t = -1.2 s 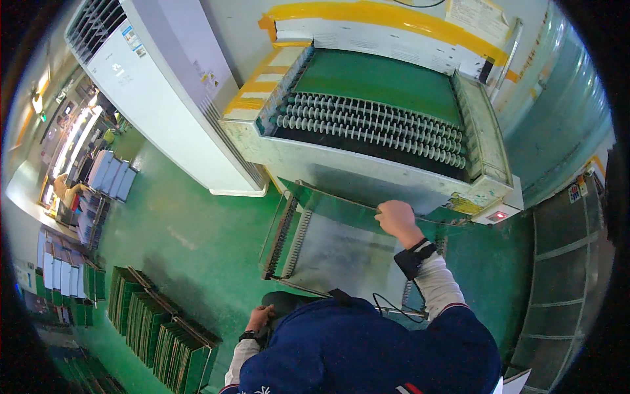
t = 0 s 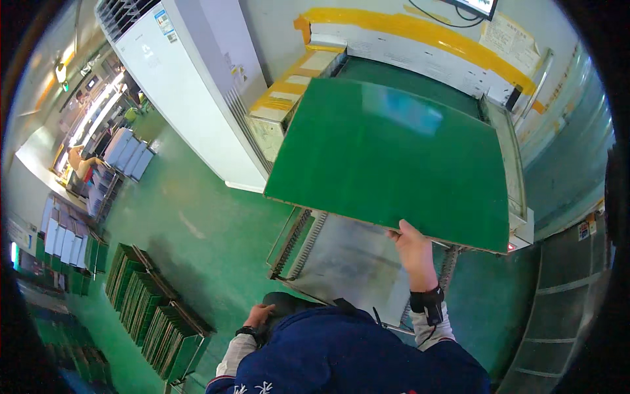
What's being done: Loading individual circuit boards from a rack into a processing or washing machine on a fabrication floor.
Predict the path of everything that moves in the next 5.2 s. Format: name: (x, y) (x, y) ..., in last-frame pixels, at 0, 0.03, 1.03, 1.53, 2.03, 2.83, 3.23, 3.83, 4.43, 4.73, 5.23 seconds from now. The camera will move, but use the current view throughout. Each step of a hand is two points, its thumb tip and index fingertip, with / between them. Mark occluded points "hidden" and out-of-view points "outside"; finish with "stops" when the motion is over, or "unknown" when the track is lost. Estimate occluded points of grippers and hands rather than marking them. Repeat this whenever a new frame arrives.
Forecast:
green circuit board: (394, 158) (394, 161) (393, 160) (395, 155) (396, 151) (396, 147) (396, 144) (395, 139) stops
right hand: (405, 223)/(407, 213) (403, 224)/(404, 215) (387, 207)/(385, 207) (390, 200)/(387, 202) (390, 195)/(388, 198) (393, 189)/(390, 192) (394, 186)/(390, 189) (395, 181)/(391, 185) (390, 198)/(382, 202) (380, 283)/(382, 292) (381, 324)/(389, 336)

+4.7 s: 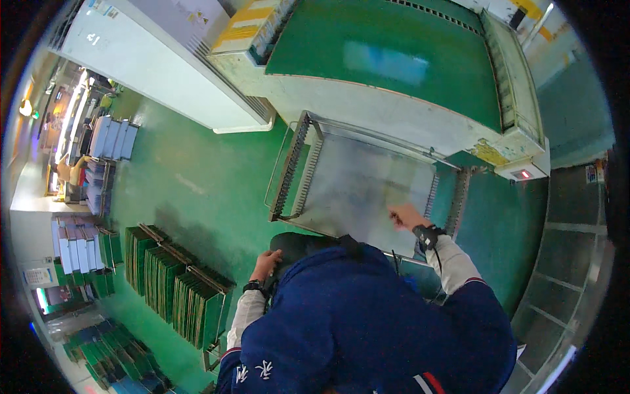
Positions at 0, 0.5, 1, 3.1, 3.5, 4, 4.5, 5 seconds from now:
slotted metal board rack: (364, 187) (371, 193) (372, 196) (353, 190) (345, 188) (347, 187) (349, 190) (356, 194)
left hand: (279, 251)/(280, 257) (276, 245)/(275, 249) (279, 212)/(266, 203) (277, 231)/(264, 219) (278, 231)/(267, 221) (278, 230)/(267, 219) (276, 229)/(264, 216) (279, 224)/(267, 210)
right hand: (389, 211)/(393, 221) (395, 256)/(404, 269) (397, 263)/(405, 268) (424, 154)/(427, 152) (426, 154)/(427, 153) (424, 156)/(426, 156) (431, 157)/(429, 151) (452, 217)/(465, 217)

